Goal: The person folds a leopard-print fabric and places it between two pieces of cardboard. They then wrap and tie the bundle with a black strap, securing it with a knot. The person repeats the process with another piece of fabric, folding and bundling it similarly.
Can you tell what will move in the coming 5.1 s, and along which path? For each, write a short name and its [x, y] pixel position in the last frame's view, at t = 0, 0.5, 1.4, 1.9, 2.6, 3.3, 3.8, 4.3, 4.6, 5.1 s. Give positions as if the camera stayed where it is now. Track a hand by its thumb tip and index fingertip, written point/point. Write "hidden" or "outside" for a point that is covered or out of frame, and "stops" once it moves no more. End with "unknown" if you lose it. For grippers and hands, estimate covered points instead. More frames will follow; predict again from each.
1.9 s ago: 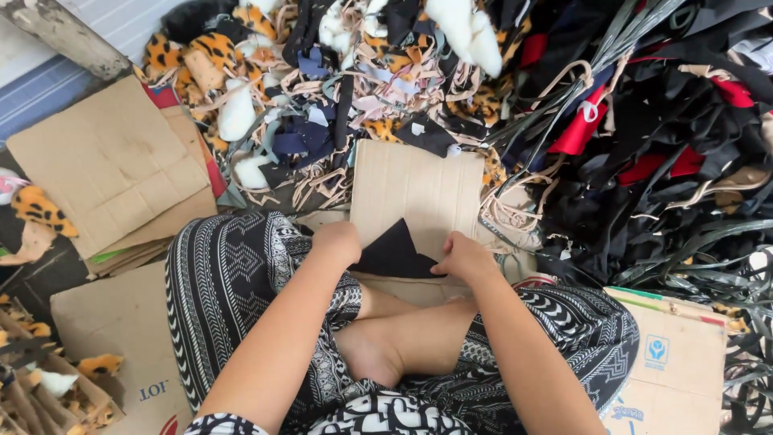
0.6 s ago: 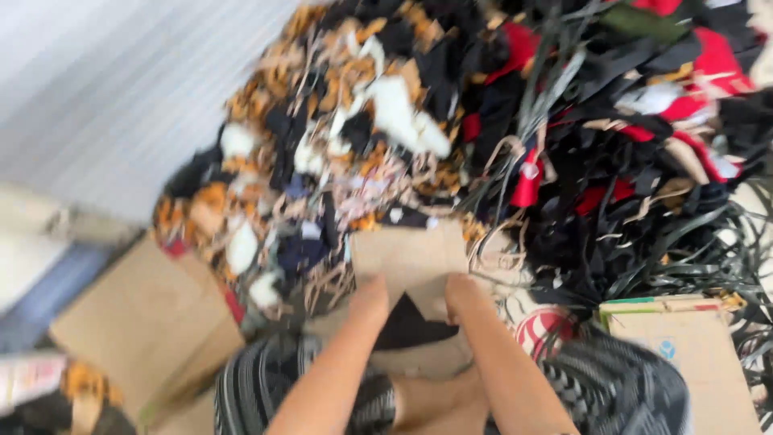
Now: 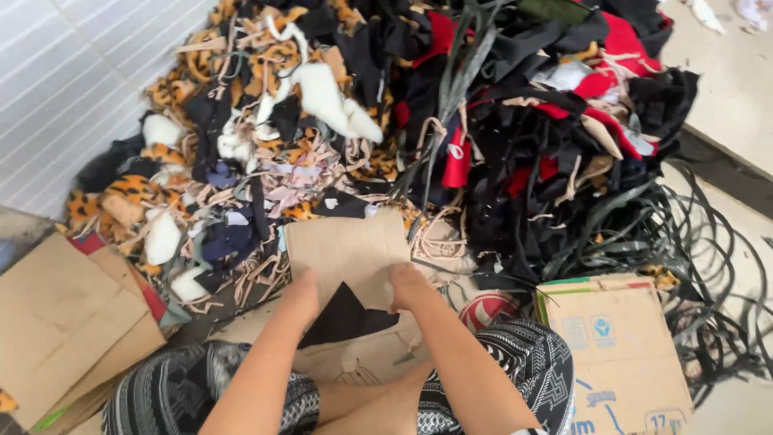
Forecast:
black fabric piece: [345, 319] [339, 304] [339, 304] [339, 304] [339, 304] hidden hidden hidden hidden hidden
rounded red fabric piece: [530, 178] [530, 178] [544, 179] [552, 180] [304, 279] [333, 291] [334, 331] [335, 289] [332, 296] [345, 298]
left hand: [309, 280]/[310, 279] [422, 241]/[432, 234] [457, 263]/[459, 256] [422, 250]/[428, 246] [315, 277]/[305, 274] [337, 301]/[321, 287] [340, 312]/[346, 299] [310, 291]/[292, 280] [292, 298]/[284, 281] [326, 296]/[326, 284]
right hand: [393, 311]/[395, 282] [522, 212]/[513, 207] [539, 202]/[534, 188] [579, 190]/[587, 191] [352, 299]/[352, 282] [361, 284]/[368, 280] [352, 273]/[344, 268] [378, 274]/[387, 271] [388, 288]/[394, 283] [388, 291]/[384, 283]

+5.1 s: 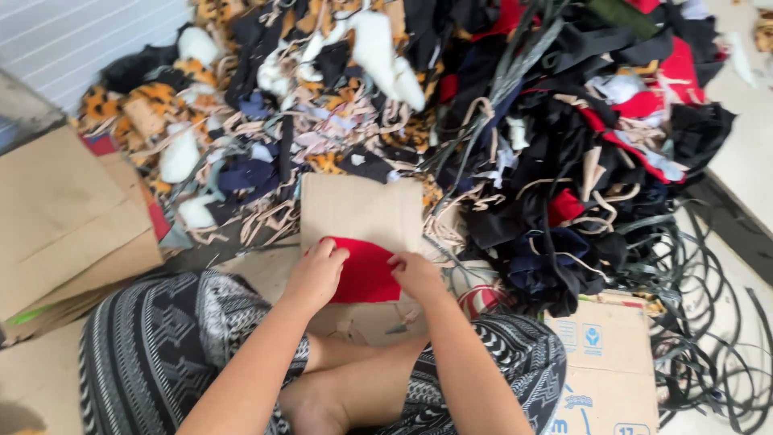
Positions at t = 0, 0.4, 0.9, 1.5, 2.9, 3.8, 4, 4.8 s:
rounded red fabric piece: [361, 271] [344, 276] stops
rectangular red fabric strip: [564, 208] [563, 209] [660, 206] [409, 285] [356, 237] [339, 238] stops
tapered red fabric piece: [638, 105] [638, 105] [638, 105] [638, 105] [638, 105] [638, 105] [629, 108] [553, 256]
left hand: [338, 266]/[340, 254] [432, 244]/[436, 236] [486, 273]/[488, 271] [393, 278]/[395, 264] [300, 238]/[310, 216] [475, 224]/[481, 218] [529, 226]/[538, 223] [562, 228]/[542, 211]
right hand: [398, 274]/[394, 266] [561, 214]/[573, 221] [696, 205]/[701, 210] [443, 289]/[437, 267] [406, 239]/[402, 224] [615, 139]/[612, 132] [622, 103]/[633, 108] [591, 235]/[582, 233]

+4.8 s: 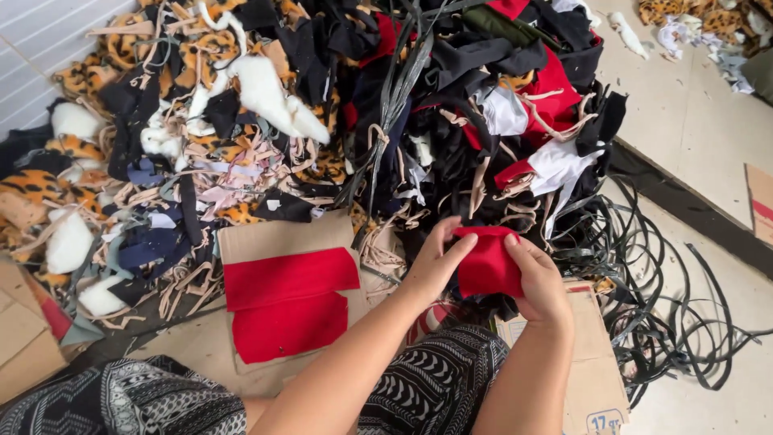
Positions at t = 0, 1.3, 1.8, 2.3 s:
tapered red fabric piece: [488, 262] [325, 296] [301, 265] [284, 264]
left hand: [479, 241]/[465, 224] [277, 335]/[277, 319] [249, 281]/[249, 277] [232, 263]/[237, 262]
right hand: [515, 237]/[508, 236] [356, 283]/[341, 253] [338, 265]/[328, 228] [320, 247]/[304, 226]

